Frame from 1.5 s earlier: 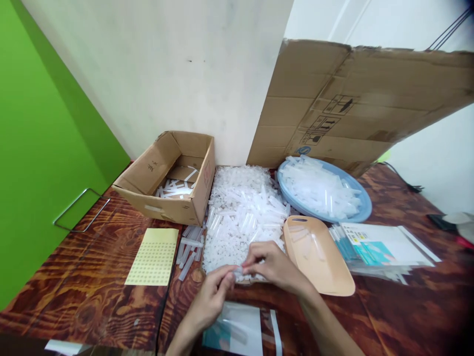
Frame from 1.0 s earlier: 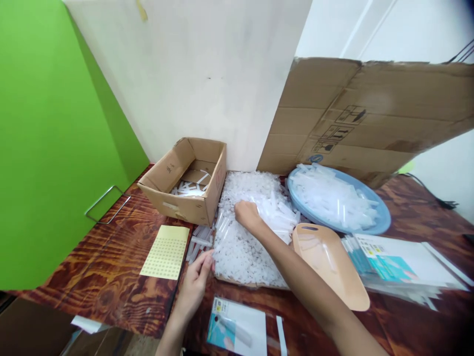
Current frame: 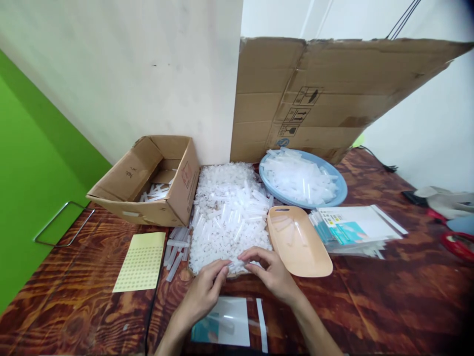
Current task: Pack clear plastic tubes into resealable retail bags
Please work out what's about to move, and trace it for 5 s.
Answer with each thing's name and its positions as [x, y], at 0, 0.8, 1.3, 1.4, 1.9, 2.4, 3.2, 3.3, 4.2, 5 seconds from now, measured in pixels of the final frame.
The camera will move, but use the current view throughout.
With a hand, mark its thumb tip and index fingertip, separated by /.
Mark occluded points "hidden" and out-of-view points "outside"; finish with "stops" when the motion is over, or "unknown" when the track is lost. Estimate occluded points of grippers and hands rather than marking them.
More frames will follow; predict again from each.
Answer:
clear retail bag with teal and white card: [224, 321] [224, 321] [224, 321] [224, 321] [224, 321] [229, 322] [248, 304] [245, 303] [242, 302] [241, 283]
clear plastic tube: [236, 263] [242, 269] [236, 274] [238, 274] [245, 272] [273, 269] [275, 266] hidden hidden hidden
white adhesive backing strip: [261, 324] [261, 324] [261, 324] [261, 324] [261, 324] [261, 324] [278, 274] [275, 270] [274, 264] [270, 253]
left hand: [228, 269]/[237, 263] [232, 277]/[247, 267] [230, 278]/[242, 267] [229, 277]/[239, 268] [239, 282]/[245, 265] [225, 325]/[230, 292] [248, 313]/[250, 294] [247, 306]/[249, 289] [243, 300]/[243, 287] [232, 268]/[237, 273]
right hand: [245, 262]/[241, 260] [249, 258]/[251, 287] [240, 267]/[240, 278] [241, 274]/[240, 277] [249, 269]/[246, 266] [279, 272]/[271, 267] [269, 272]/[276, 261] [266, 269]/[269, 265] [270, 267]/[248, 274] [274, 263]/[265, 262]

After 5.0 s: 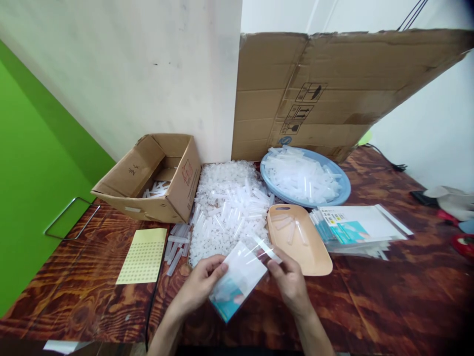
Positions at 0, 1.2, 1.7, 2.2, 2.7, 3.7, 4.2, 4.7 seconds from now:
clear retail bag with teal and white card: [238, 279] [238, 303] [249, 286] [229, 248] [238, 236] [237, 250] stops
white adhesive backing strip: [267, 250] [223, 249] [176, 158] stops
left hand: [229, 264]/[235, 270] [219, 232]/[223, 237] [149, 174]/[149, 167] [226, 250]/[230, 244] [222, 244]/[224, 241] [227, 277]/[225, 281] [228, 278]/[228, 284] [229, 278]/[230, 285]
right hand: [271, 260]/[262, 259] [240, 264]/[233, 267] [258, 246]/[250, 243] [250, 244]/[242, 237] [250, 243]/[247, 242] [249, 259]/[250, 260] [256, 280]/[255, 275] [252, 269]/[254, 282]

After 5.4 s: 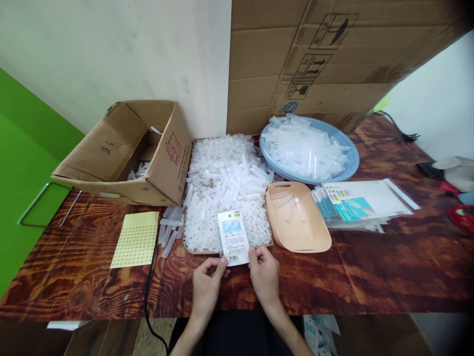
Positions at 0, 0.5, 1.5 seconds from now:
clear retail bag with teal and white card: [233, 237] [235, 238] [238, 247]
left hand: [227, 258]/[228, 268] [224, 255]/[228, 266] [235, 267]/[231, 271]
right hand: [250, 247]/[253, 262] [251, 248]/[255, 263] [248, 262]/[260, 237]

